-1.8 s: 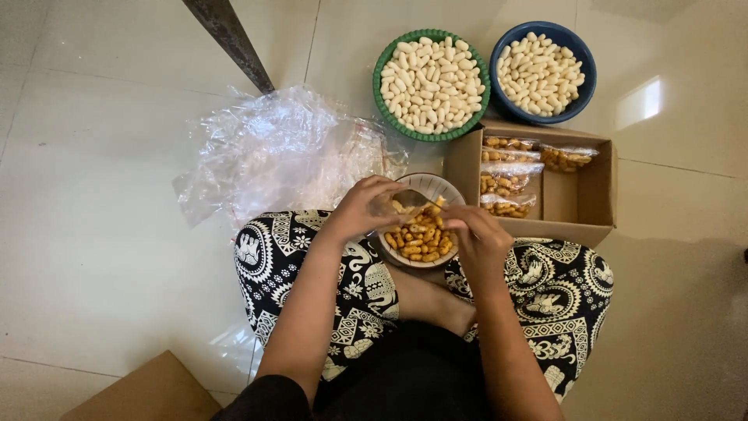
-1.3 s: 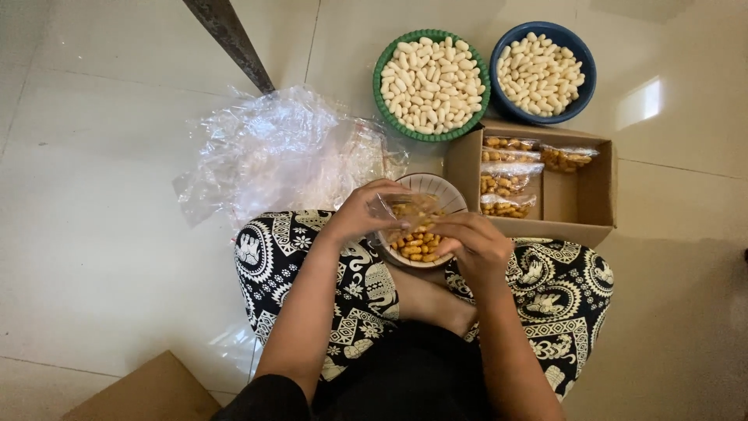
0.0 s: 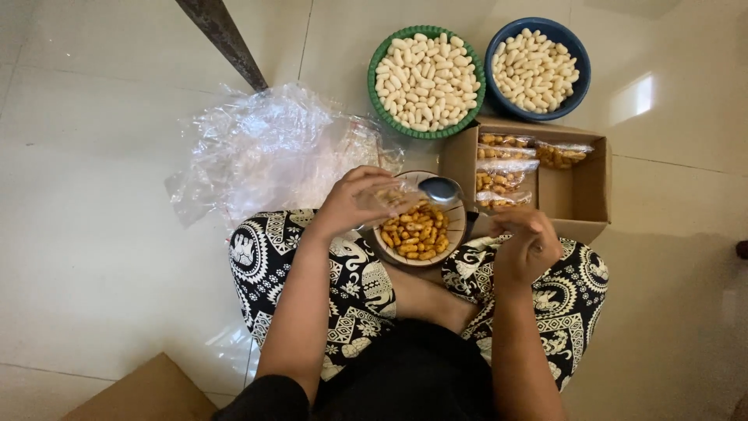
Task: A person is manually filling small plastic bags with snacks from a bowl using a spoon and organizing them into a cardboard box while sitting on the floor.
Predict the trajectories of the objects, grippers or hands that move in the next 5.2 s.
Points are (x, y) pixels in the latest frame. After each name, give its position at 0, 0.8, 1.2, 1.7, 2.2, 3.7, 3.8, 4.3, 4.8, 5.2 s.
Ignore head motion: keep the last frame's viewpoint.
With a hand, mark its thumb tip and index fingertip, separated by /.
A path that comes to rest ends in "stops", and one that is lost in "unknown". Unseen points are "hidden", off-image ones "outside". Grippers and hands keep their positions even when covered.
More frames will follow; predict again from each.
small clear plastic snack bag: (395, 199) (387, 208) (387, 208) (389, 204) (391, 205) (409, 192) (409, 191) (407, 198) (411, 192) (415, 193)
metal spoon: (470, 203) (451, 206) (454, 209) (452, 209) (435, 205) (457, 210) (452, 206) (453, 214) (469, 209) (463, 208)
left hand: (396, 218)/(395, 183) (379, 241)/(385, 181) (383, 239)/(386, 183) (394, 233)/(393, 180) (396, 216)/(400, 165) (381, 157)/(417, 171) (380, 153)/(418, 169) (388, 154)/(426, 161) (410, 188)/(399, 157) (391, 171)/(390, 148)
right hand: (541, 228)/(493, 221) (469, 198)/(454, 202) (485, 204)/(468, 209) (494, 203)/(478, 210) (455, 219)/(451, 218) (485, 249)/(477, 238) (478, 250)/(471, 241) (473, 250)/(465, 241) (499, 213)/(486, 216) (491, 210)/(474, 217)

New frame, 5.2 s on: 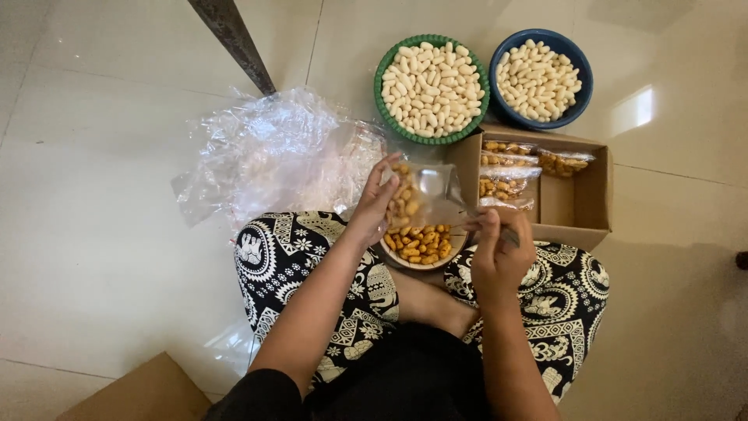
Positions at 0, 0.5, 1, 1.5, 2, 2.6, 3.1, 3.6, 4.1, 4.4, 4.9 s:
small clear plastic snack bag: (418, 195) (406, 193) (405, 200) (404, 205) (400, 199) (401, 198) (417, 204) (418, 210) (415, 206) (419, 199) (424, 221)
metal spoon: (465, 209) (498, 205) (463, 208) (449, 216) (456, 215) (505, 221) (451, 210) (450, 206) (454, 208) (460, 207) (477, 222)
left hand: (395, 173)/(395, 151) (372, 171)/(378, 167) (379, 168)/(384, 152) (379, 179)/(378, 173) (370, 168)/(371, 170) (385, 159)/(387, 156) (406, 169)/(409, 182) (404, 173)/(413, 171) (403, 166)/(409, 171) (397, 169)/(401, 172) (416, 174)/(418, 180)
right hand: (493, 212)/(476, 218) (547, 219)/(526, 221) (479, 209)/(474, 215) (452, 205)/(440, 215) (486, 210)/(469, 212) (554, 215)/(538, 219) (470, 209)/(460, 215) (473, 218)/(460, 216) (467, 226)/(457, 221) (481, 226)/(464, 218) (472, 210)/(455, 215)

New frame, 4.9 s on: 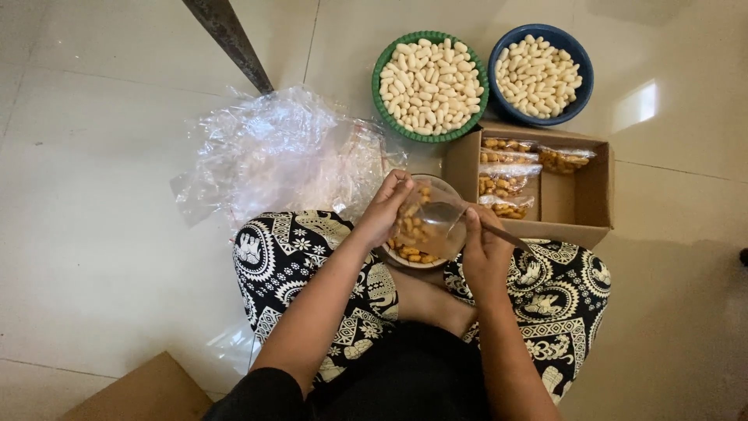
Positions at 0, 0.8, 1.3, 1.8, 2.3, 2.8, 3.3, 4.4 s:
small clear plastic snack bag: (423, 222) (428, 228) (407, 211) (393, 180) (393, 194) (384, 185) (384, 188) (421, 206)
metal spoon: (477, 223) (459, 213) (491, 225) (451, 210) (438, 215) (443, 199) stops
left hand: (414, 175)/(417, 181) (431, 261)/(433, 177) (409, 232)/(409, 181) (403, 208)/(385, 158) (397, 216)/(393, 174) (394, 202)/(383, 167) (394, 205)/(383, 170) (423, 228)/(421, 184)
right hand: (471, 211)/(454, 216) (465, 201)/(447, 201) (515, 215)/(492, 202) (465, 216)/(462, 214) (452, 212)/(441, 212) (459, 200)/(449, 203) (462, 193)/(446, 200) (469, 205)/(456, 207)

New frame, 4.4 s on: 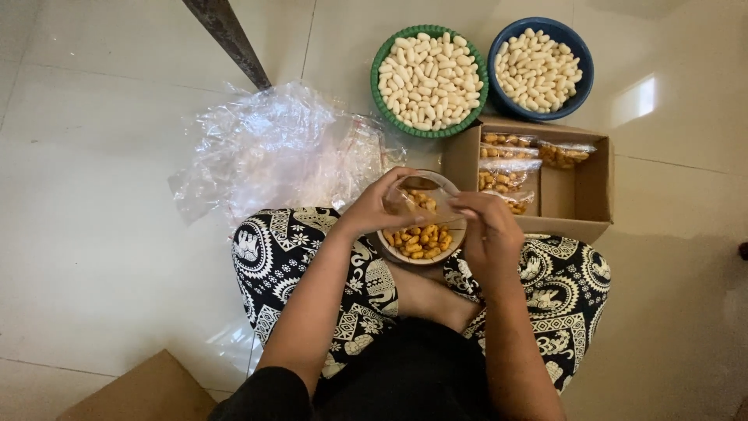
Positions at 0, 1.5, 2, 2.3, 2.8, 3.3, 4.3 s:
small clear plastic snack bag: (418, 203) (406, 185) (409, 183) (417, 193) (423, 205) stops
metal spoon: (444, 201) (500, 200) (453, 226) hidden hidden hidden hidden
left hand: (421, 226)/(419, 180) (407, 214)/(407, 157) (401, 200)/(406, 171) (410, 227)/(414, 178) (412, 221)/(418, 184) (411, 215)/(418, 190) (421, 217)/(418, 189)
right hand: (468, 203)/(455, 205) (535, 202)/(514, 203) (479, 222)/(490, 219) (426, 229)/(434, 211) (436, 216)/(441, 199) (436, 214)/(441, 197) (440, 195)/(447, 189)

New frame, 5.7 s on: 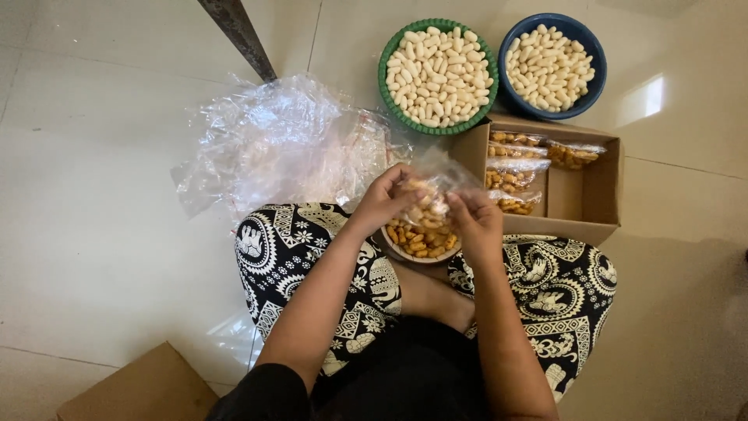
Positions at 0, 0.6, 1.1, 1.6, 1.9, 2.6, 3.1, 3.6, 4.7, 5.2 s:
small clear plastic snack bag: (430, 194) (446, 182) (421, 184) (416, 182) (418, 182) (402, 182) (411, 189) (397, 181) (409, 183) (417, 187)
metal spoon: hidden (428, 223) (428, 223) (428, 223) (428, 223) (444, 222) (459, 211) (460, 201) (512, 214) (455, 199)
left hand: (426, 197)/(419, 183) (415, 171)/(410, 147) (403, 170)/(395, 154) (397, 157)/(403, 157) (400, 160)/(403, 160) (386, 152)/(385, 161) (406, 165)/(395, 154) (392, 159)/(381, 146) (404, 157)/(390, 148) (401, 160)/(394, 155)
right hand: (455, 195)/(453, 196) (458, 189)/(461, 180) (459, 194)/(465, 200) (455, 194)/(457, 188) (442, 201)/(439, 198) (461, 228)/(469, 220) (470, 209)/(465, 213) (472, 203)/(461, 207) (567, 206)/(533, 212) (492, 200)/(474, 202)

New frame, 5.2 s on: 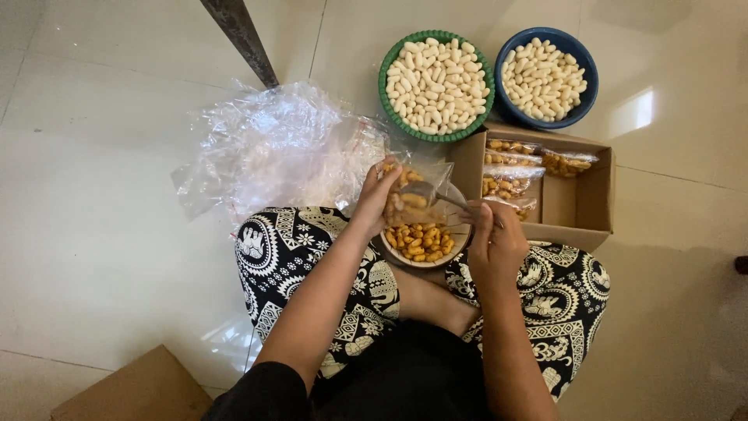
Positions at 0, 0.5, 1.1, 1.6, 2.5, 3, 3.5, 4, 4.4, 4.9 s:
small clear plastic snack bag: (415, 193) (421, 192) (423, 199) (418, 198) (403, 185) (403, 188) (417, 196) (424, 225) stops
metal spoon: (451, 200) (450, 210) (473, 232) (451, 230) (478, 204) (460, 230) hidden hidden hidden hidden
left hand: (400, 166)/(393, 161) (394, 162)/(409, 169) (408, 180)/(409, 177) (399, 176)/(402, 182) (386, 170)/(393, 165) (389, 172)/(396, 168) (396, 174)/(410, 170) (431, 236)/(431, 201) (425, 216)/(425, 211) (423, 213)/(423, 200)
right hand: (488, 205)/(470, 207) (483, 218)/(470, 221) (526, 232)/(497, 240) (477, 225)/(465, 238) (501, 221)/(491, 218) (450, 235)/(468, 221) (421, 243)/(446, 201) (448, 233)/(440, 219) (442, 225)/(447, 215) (449, 222)/(445, 208)

